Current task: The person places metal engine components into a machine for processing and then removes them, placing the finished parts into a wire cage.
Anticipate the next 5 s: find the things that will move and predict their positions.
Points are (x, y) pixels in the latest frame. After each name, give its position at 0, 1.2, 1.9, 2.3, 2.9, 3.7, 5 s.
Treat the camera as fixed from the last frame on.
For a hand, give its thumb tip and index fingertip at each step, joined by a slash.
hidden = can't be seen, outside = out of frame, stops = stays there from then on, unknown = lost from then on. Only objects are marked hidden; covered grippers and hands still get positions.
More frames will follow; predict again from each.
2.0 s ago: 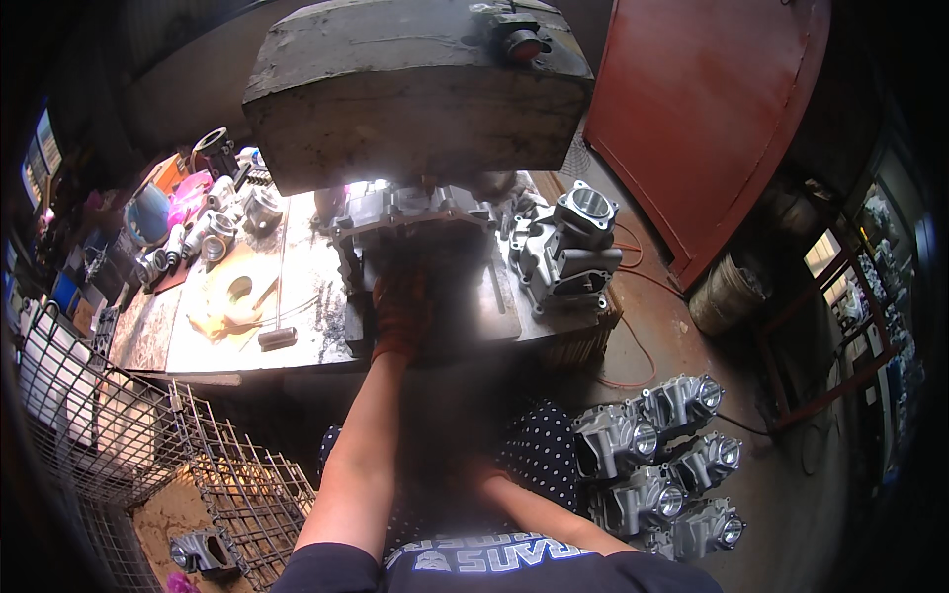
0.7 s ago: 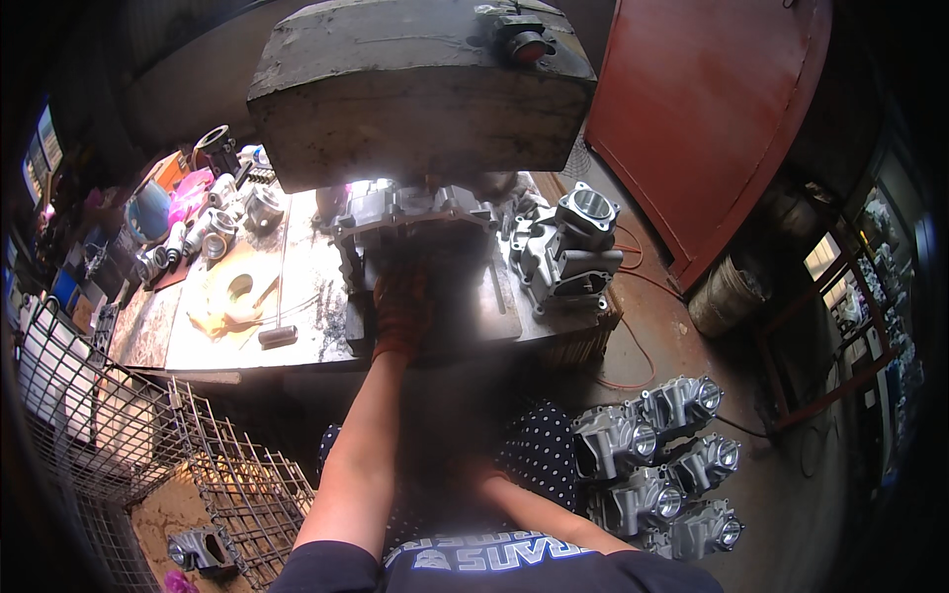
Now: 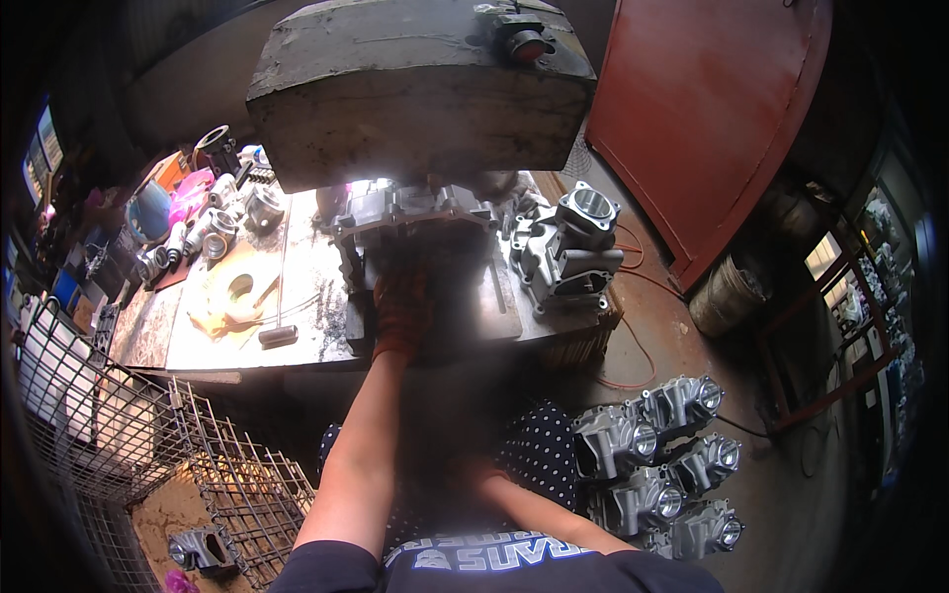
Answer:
silver cast engine housing: (417, 234) (422, 235) (422, 241) (419, 241) (423, 241) (415, 241) (756, 530)
left hand: (432, 299)/(424, 259) (433, 292)/(421, 259) (434, 297)/(427, 261) (433, 294)/(423, 259) (437, 292)/(425, 257) (349, 249)/(341, 234) (686, 562)/(707, 565)
right hand: (449, 480)/(453, 474) (482, 298)/(502, 272) (475, 289)/(488, 276) (472, 290)/(487, 276) (475, 292)/(489, 278) (476, 294)/(489, 288) (812, 507)/(813, 478)

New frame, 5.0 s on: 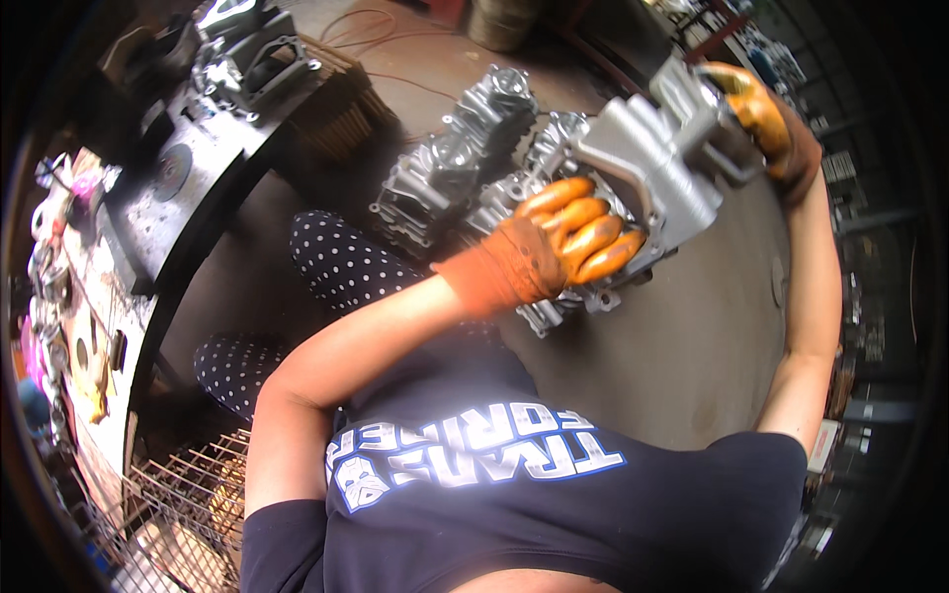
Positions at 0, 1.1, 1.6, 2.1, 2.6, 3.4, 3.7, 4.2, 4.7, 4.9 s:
silver cast engine housing: (660, 170) (631, 353) (547, 371) (572, 341) hidden hidden hidden hidden hidden hidden
silver cast engine housing: hidden hidden hidden hidden outside outside outside (401, 581) (413, 564) (395, 578)
left hand: (594, 248)/(623, 240) (291, 140)/(302, 108) (257, 170)/(275, 137) (141, 278)/(137, 239) outside outside outside (433, 574)/(425, 591) (444, 559)/(448, 552) (418, 586)/(428, 576)
right hand: (724, 121)/(697, 88) (648, 348)/(646, 335) (567, 372)/(573, 365) (586, 328)/(591, 322) (490, 64)/(494, 31) (287, 568)/(281, 557) (286, 558)/(279, 555) (288, 569)/(280, 557) stops

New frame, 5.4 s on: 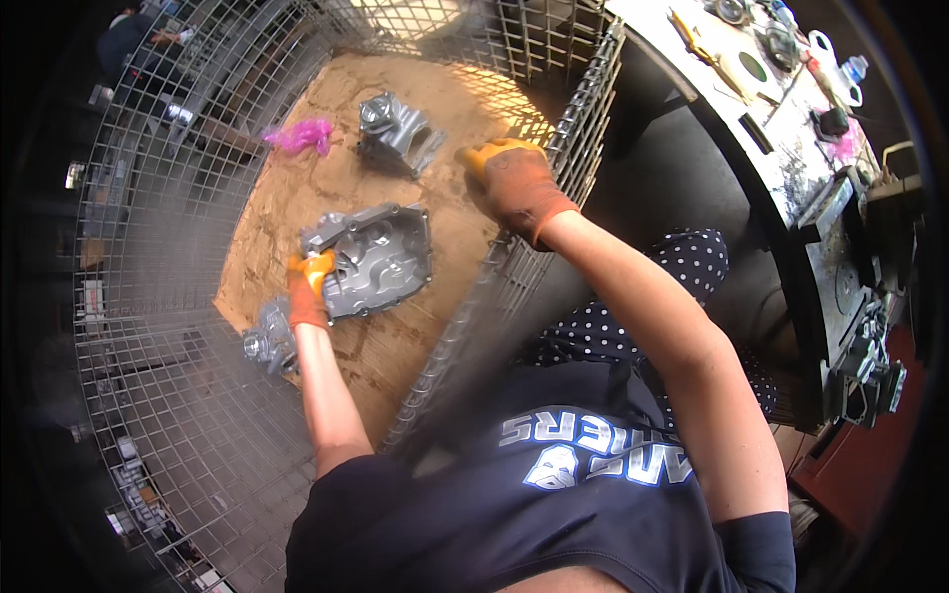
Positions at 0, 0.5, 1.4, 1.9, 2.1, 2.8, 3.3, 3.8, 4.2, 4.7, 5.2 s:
silver cast engine housing: (369, 261) (681, 67) (850, 230) (845, 236) (851, 233) (856, 237) (853, 243) (860, 246) (846, 234) stops
left hand: (323, 260)/(317, 255) (437, 40)/outside (861, 194)/(868, 187) (864, 195)/(866, 194) (848, 181)/(849, 174) (863, 205)/(866, 193) (802, 221)/(809, 178) (833, 270)/(853, 239) (827, 280)/(852, 258) (826, 266)/(851, 264) (825, 266)/(850, 263)
right hand: (468, 181)/(471, 165) (681, 173)/(722, 103) (869, 312)/(871, 310) (851, 309)/(855, 312) (875, 314)/(888, 328) unknown

